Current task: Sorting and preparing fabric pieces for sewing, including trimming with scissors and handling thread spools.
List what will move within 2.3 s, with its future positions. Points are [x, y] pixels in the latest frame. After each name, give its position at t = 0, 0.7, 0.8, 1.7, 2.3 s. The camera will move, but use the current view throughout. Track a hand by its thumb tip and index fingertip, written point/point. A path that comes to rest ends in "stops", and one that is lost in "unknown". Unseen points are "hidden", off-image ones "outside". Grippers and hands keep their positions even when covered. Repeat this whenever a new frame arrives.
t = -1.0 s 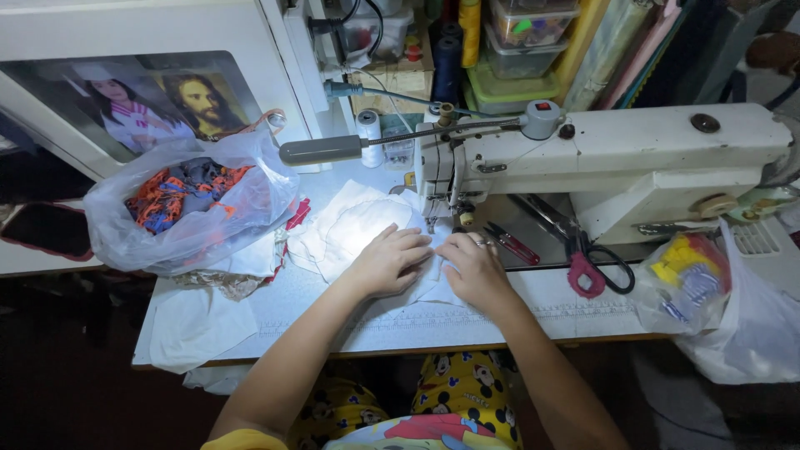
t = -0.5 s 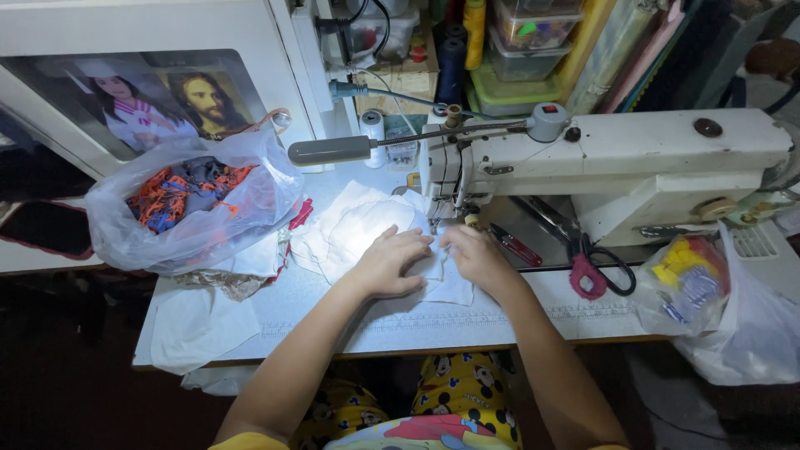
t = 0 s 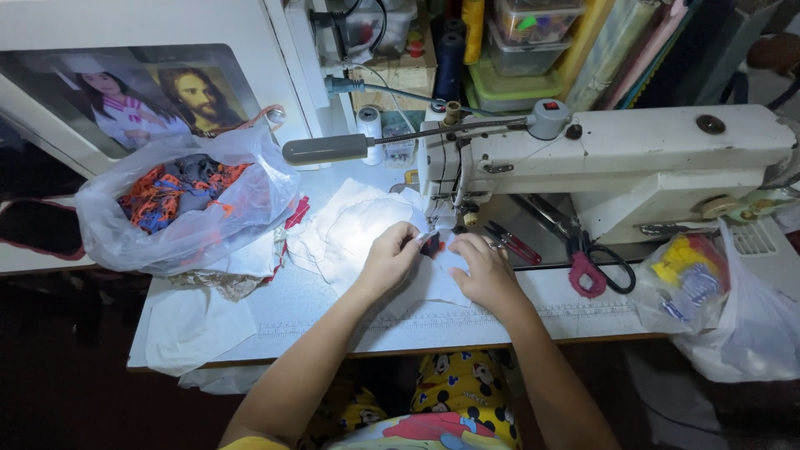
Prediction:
left hand: [422, 242]/[421, 242] [428, 251]/[428, 247] [431, 256]/[430, 250] [430, 275]/[426, 266] [417, 265]/[427, 253]
right hand: [455, 272]/[450, 251] [442, 274]/[445, 275] [444, 276]/[447, 276] [452, 276]/[436, 260] [442, 278]/[430, 262]

